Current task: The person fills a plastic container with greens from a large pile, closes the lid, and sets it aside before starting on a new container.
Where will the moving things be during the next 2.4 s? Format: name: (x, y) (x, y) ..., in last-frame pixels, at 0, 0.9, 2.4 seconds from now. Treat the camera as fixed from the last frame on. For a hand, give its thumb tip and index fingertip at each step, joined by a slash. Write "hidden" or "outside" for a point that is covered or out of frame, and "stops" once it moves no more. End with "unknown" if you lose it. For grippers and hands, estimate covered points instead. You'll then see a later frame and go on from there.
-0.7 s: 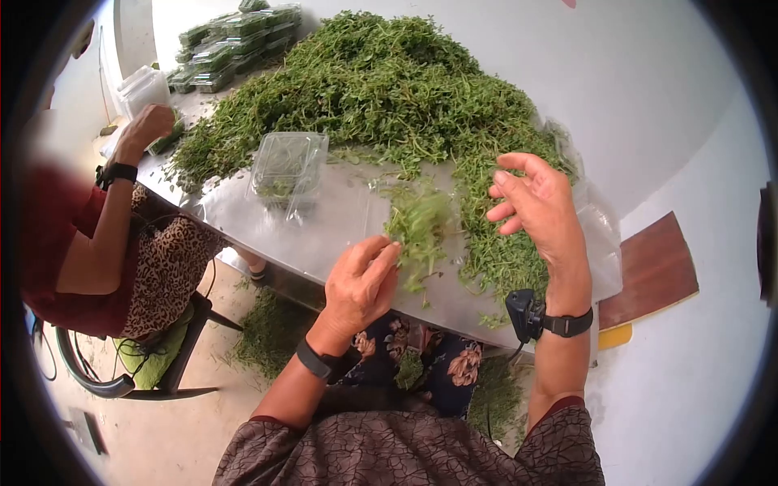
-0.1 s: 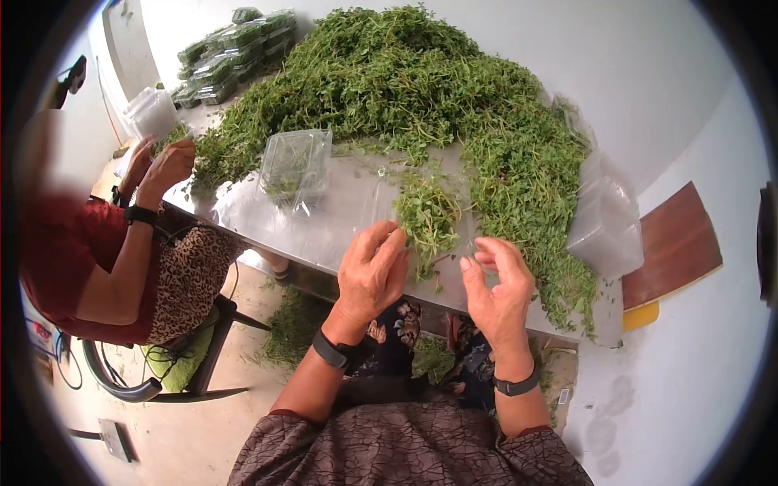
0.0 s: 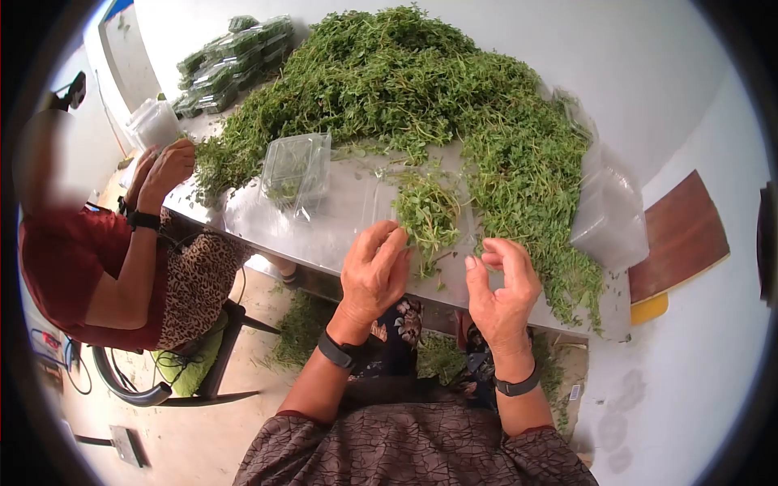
left hand: (399, 253)/(404, 233) (397, 249)/(403, 230) (413, 264)/(415, 241)
right hand: (469, 259)/(485, 241) (444, 271)/(448, 271) (456, 272)/(464, 260)

